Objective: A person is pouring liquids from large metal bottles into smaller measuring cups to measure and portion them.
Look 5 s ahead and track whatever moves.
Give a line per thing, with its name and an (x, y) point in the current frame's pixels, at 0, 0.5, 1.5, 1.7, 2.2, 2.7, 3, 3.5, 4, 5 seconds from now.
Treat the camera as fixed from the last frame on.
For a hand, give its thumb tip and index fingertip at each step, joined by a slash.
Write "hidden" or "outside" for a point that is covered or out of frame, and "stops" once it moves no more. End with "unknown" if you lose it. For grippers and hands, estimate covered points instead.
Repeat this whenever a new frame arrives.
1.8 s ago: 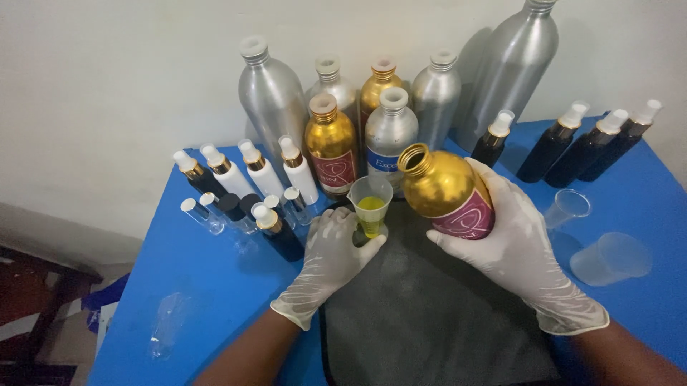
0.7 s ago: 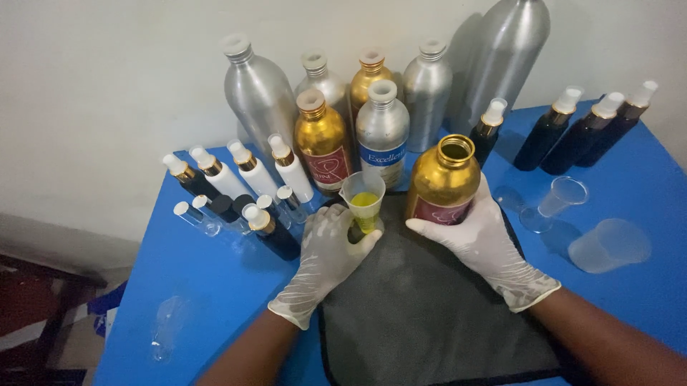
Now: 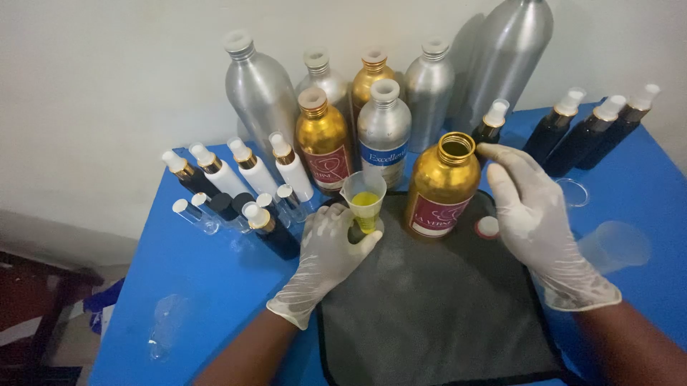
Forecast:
pinkish white bottle stopper: (487, 226) (477, 202) (448, 135) (448, 135) (450, 140) (453, 142) (454, 139) (454, 135) (453, 136) (461, 121)
right hand: (496, 169)/(484, 147) (476, 233)/(471, 216) (456, 151)/(465, 143) (457, 151)/(464, 147) (457, 155)/(454, 135) (440, 160)/(453, 137) (437, 157)/(467, 132) (430, 148)/(478, 133) (429, 152)/(470, 133) (436, 140)/(464, 128)

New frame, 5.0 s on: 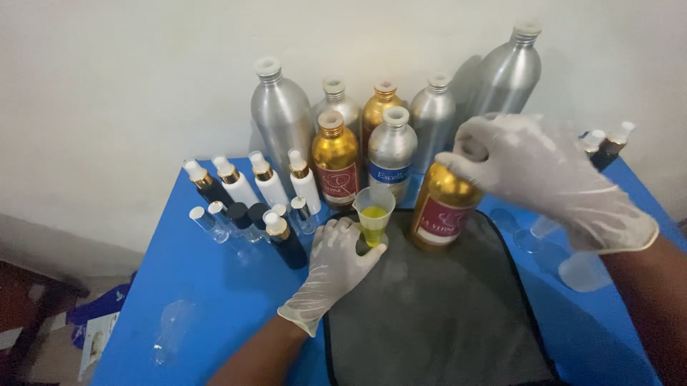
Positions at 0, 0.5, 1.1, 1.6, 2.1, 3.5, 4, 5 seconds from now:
gold metal bottle with maroon label: (448, 199) (445, 162) (439, 162) (444, 152) stops
pinkish white bottle stopper: (470, 148) hidden hidden (455, 108) stops
larger conical measuring cup: (374, 217) (374, 217) (374, 217) (374, 217) (374, 217) (405, 219) (487, 203) (504, 201)
left hand: (382, 249)/(362, 235) (382, 247)/(362, 235) (380, 247)/(359, 233) (383, 248)/(361, 236) (387, 244)/(365, 233) (401, 261)/(381, 233) (397, 266)/(381, 221) (392, 263)/(395, 242)
right hand: (447, 164)/(471, 155) (443, 124)/(468, 118) (430, 116)/(455, 111) (424, 207)/(439, 170) (419, 276)/(424, 224) (396, 238)/(398, 177) (469, 220)/(484, 164) (471, 218)/(486, 171)

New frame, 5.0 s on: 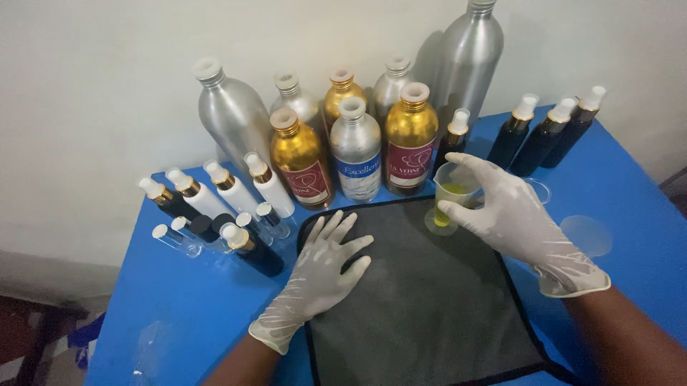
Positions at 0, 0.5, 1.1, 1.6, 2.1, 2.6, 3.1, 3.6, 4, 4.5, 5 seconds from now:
larger conical measuring cup: (452, 195) (424, 205) stops
small clear measuring cup: (536, 193) (536, 193) (536, 193) (527, 227) (345, 248) (344, 231) (335, 226) (329, 222) (327, 221) (328, 219) (329, 225)
left hand: (366, 261)/(369, 238) (367, 261)/(368, 235) (369, 261)/(365, 231) (362, 250)/(354, 227) (352, 246)/(345, 215) (348, 243)/(344, 217) (350, 238)/(335, 219) (347, 235)/(333, 230) (344, 233)/(328, 230) (344, 233)/(327, 226) (347, 239)/(332, 231)
right hand: (439, 207)/(451, 155) (490, 179)/(517, 126) (531, 216)/(548, 179) (540, 238)/(545, 196) (381, 240)/(368, 214) (368, 230)/(358, 201) (337, 230)/(331, 202) (331, 150)/(345, 124) (331, 116)/(350, 100) (334, 119)/(350, 106) (337, 116)/(355, 108)

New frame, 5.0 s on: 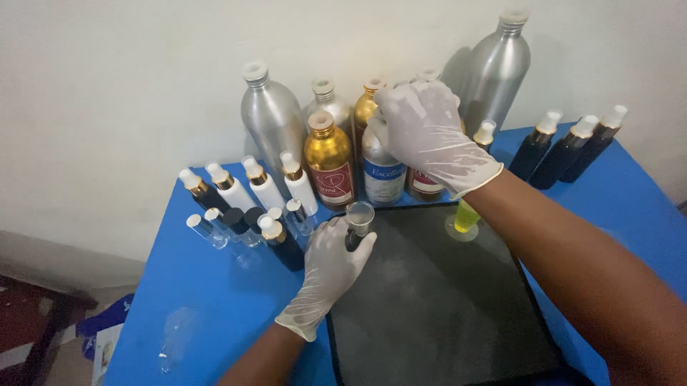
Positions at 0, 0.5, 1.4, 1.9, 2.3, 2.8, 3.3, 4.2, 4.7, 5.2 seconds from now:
silver metal bottle with blue label: (382, 160) (387, 163) (418, 244) (413, 242) (419, 240) (422, 238) (427, 244) (430, 240) stops
left hand: (373, 237)/(358, 228) (369, 236)/(355, 229) (374, 226)/(340, 188) (373, 226)/(337, 190) (375, 230)/(347, 196) (403, 239)/(391, 190) (441, 220)/(444, 183) (434, 219)/(447, 171) (441, 222)/(446, 174) (461, 215)/(465, 203)
right hand: (373, 118)/(391, 111) (381, 124)/(398, 111) (417, 215)/(418, 180) (409, 222)/(416, 190) (412, 249)/(439, 163) (415, 287)/(437, 200) (409, 278)/(414, 214) (408, 278)/(414, 219) stops

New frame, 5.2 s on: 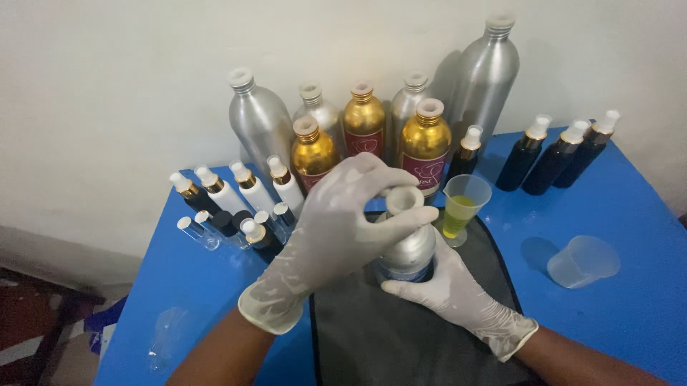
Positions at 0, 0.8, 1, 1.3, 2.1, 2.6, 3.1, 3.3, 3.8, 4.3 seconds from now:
small clear measuring cup: (345, 226) (345, 226) (345, 226) (346, 227) (348, 237) (356, 240) (358, 248) (367, 247) (364, 246) (361, 247)
silver metal bottle with blue label: (406, 247) (403, 248) (402, 249) (401, 248) (415, 244) (424, 251) (419, 260) stops
white bottle stopper: (404, 200) (383, 322) (377, 322) stops
left hand: (424, 227)/(427, 216) (387, 341)/(379, 308) (361, 301)/(346, 275) (358, 253)/(338, 235) (360, 251)/(344, 257) (360, 258)/(349, 244) (358, 265)/(353, 251) (365, 267)/(351, 252) (365, 267)/(354, 249) (366, 268)/(357, 253)
right hand: (386, 288)/(397, 230) (387, 289)/(401, 226) (387, 291)/(401, 226) (388, 295)/(401, 226) (395, 285)/(418, 223) (407, 294)/(445, 230) (411, 303)/(441, 229) (414, 304)/(439, 229) (423, 304)/(446, 227) (427, 299)/(450, 222)

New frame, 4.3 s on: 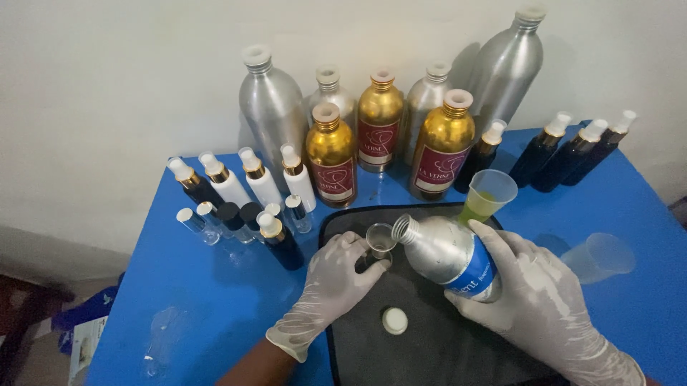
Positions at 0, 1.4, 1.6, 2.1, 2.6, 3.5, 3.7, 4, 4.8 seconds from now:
right hand: (454, 298)/(480, 220) (471, 290)/(479, 215) (472, 293)/(479, 215) (473, 293)/(478, 214) (474, 292)/(478, 212) (474, 289)/(478, 208) stops

